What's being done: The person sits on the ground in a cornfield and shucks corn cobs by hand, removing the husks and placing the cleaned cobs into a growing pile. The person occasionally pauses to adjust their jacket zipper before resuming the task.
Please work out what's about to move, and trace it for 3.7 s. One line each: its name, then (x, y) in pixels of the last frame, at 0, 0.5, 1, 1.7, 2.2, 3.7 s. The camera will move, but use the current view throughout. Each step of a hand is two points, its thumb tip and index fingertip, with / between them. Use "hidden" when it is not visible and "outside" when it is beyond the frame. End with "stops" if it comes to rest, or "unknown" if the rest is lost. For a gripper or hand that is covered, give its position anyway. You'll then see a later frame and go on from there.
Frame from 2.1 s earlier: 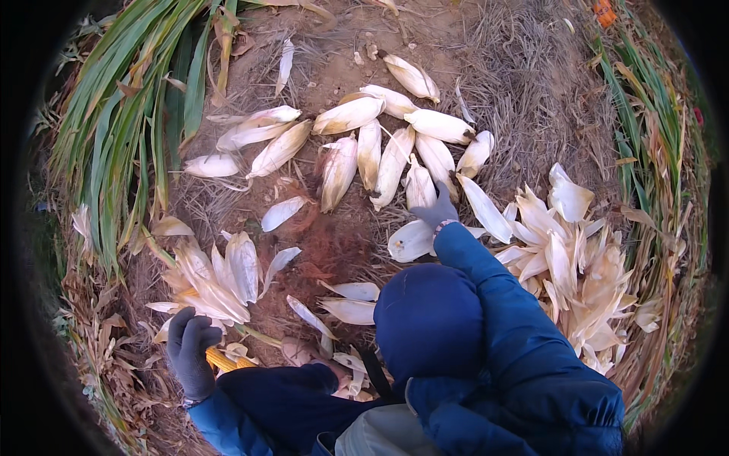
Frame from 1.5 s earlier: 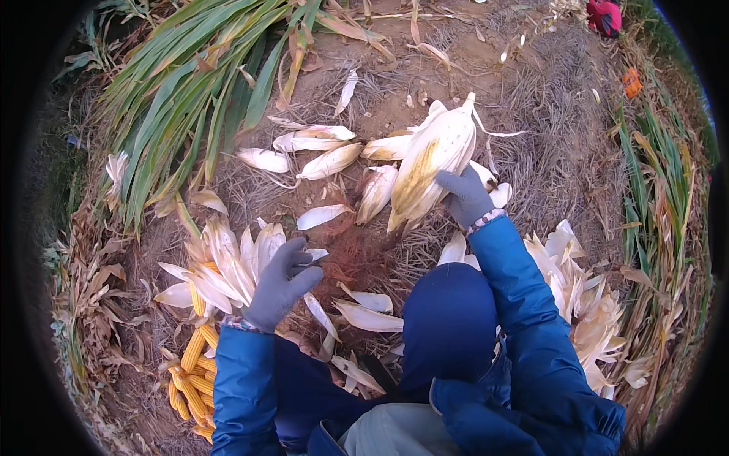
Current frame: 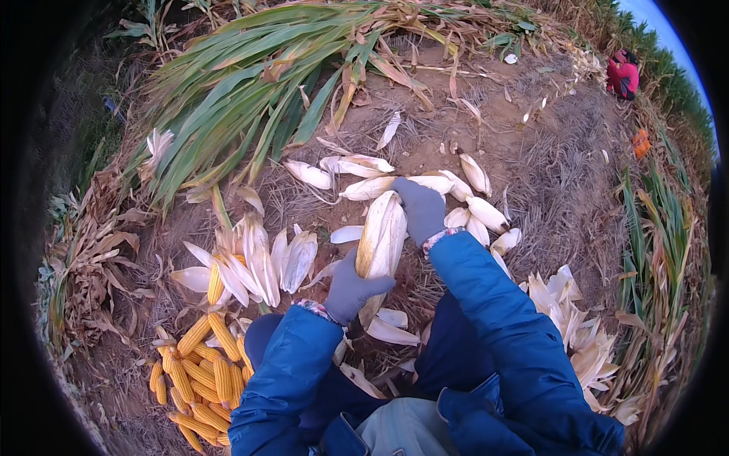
empty pale corn husk: (380, 245) (369, 253) (383, 213) (469, 174) (546, 302) hidden
left hand: (393, 282)/(378, 248) (344, 284)/(338, 236) (345, 239)/(323, 216) (329, 243)/(315, 226) (336, 265)/(320, 237) (357, 274)/(350, 256)
right hand: (399, 197)/(392, 189) (404, 252)/(409, 246) (438, 190)/(451, 219) (496, 182)/(493, 204) (563, 305)/(568, 311) (422, 206)/(425, 203)

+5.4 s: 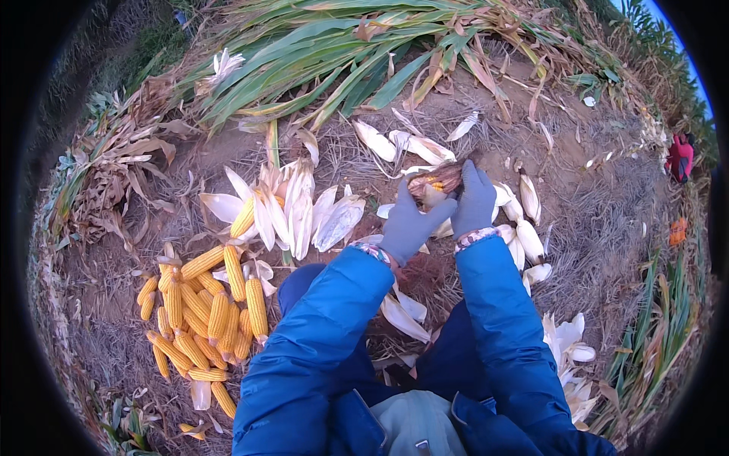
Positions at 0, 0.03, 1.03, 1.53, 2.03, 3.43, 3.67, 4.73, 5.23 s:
large ear of corn: (434, 186) (432, 185) (386, 184) (400, 186) (429, 198) (487, 186) (500, 189) (444, 232) (450, 241)
left hand: (451, 207)/(413, 180) (449, 202)/(410, 181) (390, 172)/(368, 164) (410, 180)/(384, 172) (404, 175)/(413, 173) (345, 157)/(364, 163) (380, 166)/(359, 167) (452, 209)/(461, 226) (471, 239)/(467, 235)
right hand: (469, 166)/(461, 168) (465, 169)/(458, 170) (494, 198)/(506, 189) (408, 218)/(423, 183) (415, 226)/(422, 185) (519, 162)/(511, 163) (497, 173)/(518, 167) (480, 165)/(478, 162) (500, 167)/(497, 158)

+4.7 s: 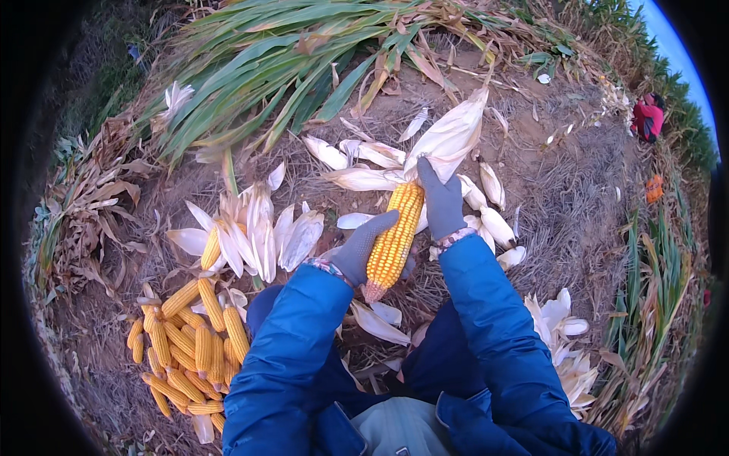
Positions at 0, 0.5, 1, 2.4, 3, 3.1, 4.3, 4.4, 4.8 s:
large ear of corn: (394, 236) (403, 243) (406, 252) (405, 226) (343, 233) (313, 224) hidden hidden hidden
left hand: (396, 212)/(412, 227) (421, 238)/(421, 234) (416, 269)/(416, 235) (410, 257)/(399, 222) (339, 210)/(357, 213) (303, 197)/(323, 199) outside/(333, 441) outside outside
right hand: (421, 162)/(421, 158) (444, 160)/(442, 150) (434, 172)/(430, 181) (450, 163)/(435, 163) (541, 326)/(560, 307) (558, 315)/(563, 309) (465, 244)/(463, 231) (458, 253)/(456, 244) (454, 253)/(461, 251)

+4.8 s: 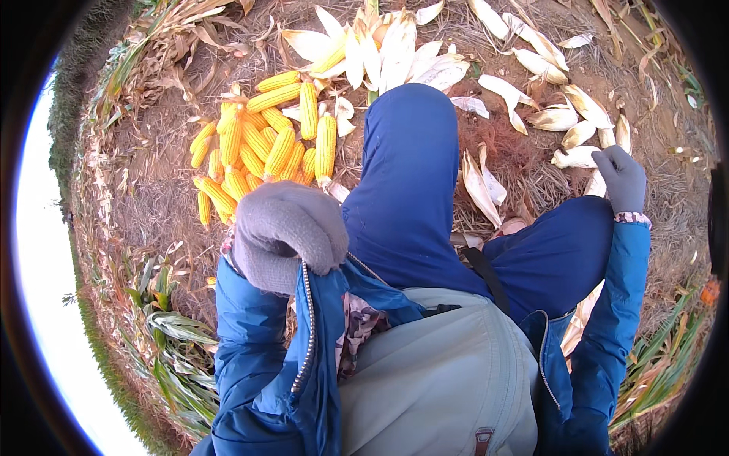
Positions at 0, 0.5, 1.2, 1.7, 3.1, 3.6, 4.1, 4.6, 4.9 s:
left hand: (322, 290)/(320, 268) (335, 273)/(339, 241) (316, 369)/(358, 324) (281, 360)/(317, 298) (371, 343)/(364, 318) (370, 345)/(364, 327) outside/(318, 452) outside (356, 215)/(372, 167)
right hand: (600, 160)/(604, 163) (451, 321)/(398, 314) (407, 275)/(395, 264) (370, 344)/(345, 324) (409, 280)/(408, 274) (405, 317)/(405, 288) (449, 367)/(443, 364) (517, 227)/(526, 225) (533, 192)/(533, 174)

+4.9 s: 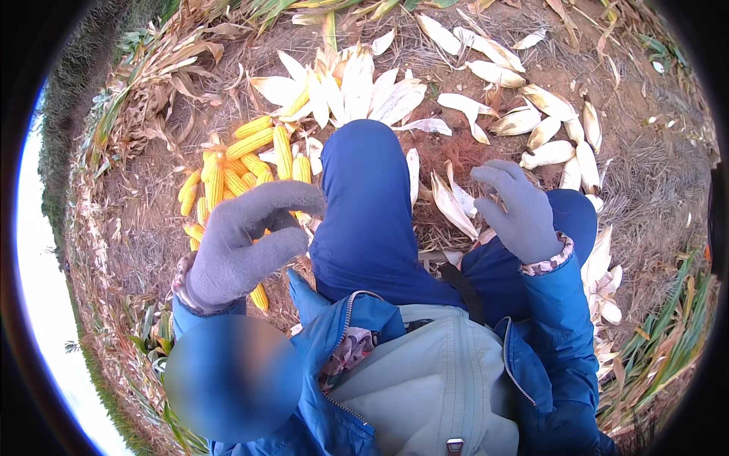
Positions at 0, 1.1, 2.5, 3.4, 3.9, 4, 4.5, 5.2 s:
ear of corn with dark silk: (543, 131) (543, 131) (551, 98) (514, 74) (518, 68) (520, 63) (468, 63) (407, 52)
left hand: (301, 246)/(314, 205) (477, 138)/(473, 119) (518, 102)/(481, 68) (476, 123)/(452, 79) (487, 113)/(464, 76) (499, 85)/(463, 57) (454, 33)/(451, 41) (426, 22)/(397, 24)
right hand: (487, 200)/(483, 183) (537, 131)/(534, 123) (575, 63)/(565, 60) (524, 60)/(524, 39) (526, 61)/(527, 50) (534, 45)/(532, 36) (490, 37)/(494, 25) (533, 72)/(532, 60)

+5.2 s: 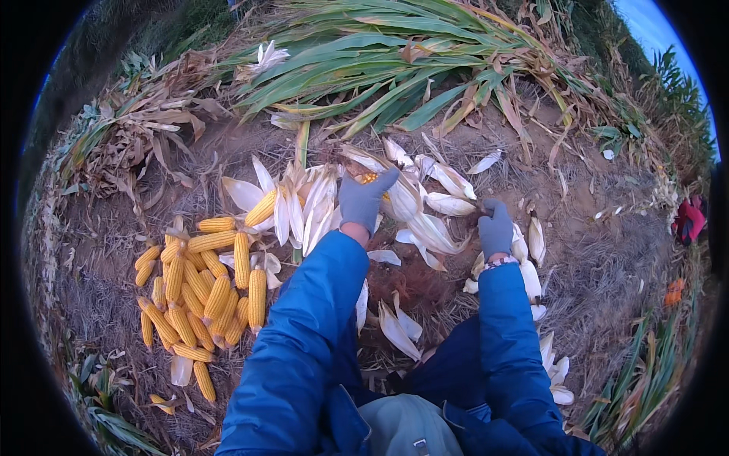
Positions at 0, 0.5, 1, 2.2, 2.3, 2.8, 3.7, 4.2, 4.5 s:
ear of corn with dark silk: (370, 182) (420, 205) (440, 208) (400, 193) (370, 186) (398, 187) (440, 210) (432, 233) (445, 235)
left hand: (393, 174)/(366, 165) (438, 229)/(419, 197) (447, 230)/(429, 200) (410, 179)/(402, 176) (365, 156)/(368, 158) (425, 195)/(393, 170) (446, 230)/(433, 203) (448, 245)/(444, 222) (435, 268)/(441, 223)
right hand: (483, 214)/(483, 201) (430, 202)/(431, 186) (460, 195)/(454, 190) (469, 192)/(450, 183) (486, 206)/(466, 196) (482, 212)/(478, 209) (479, 194)/(468, 195) (512, 187)/(504, 199) (552, 202)/(540, 199)

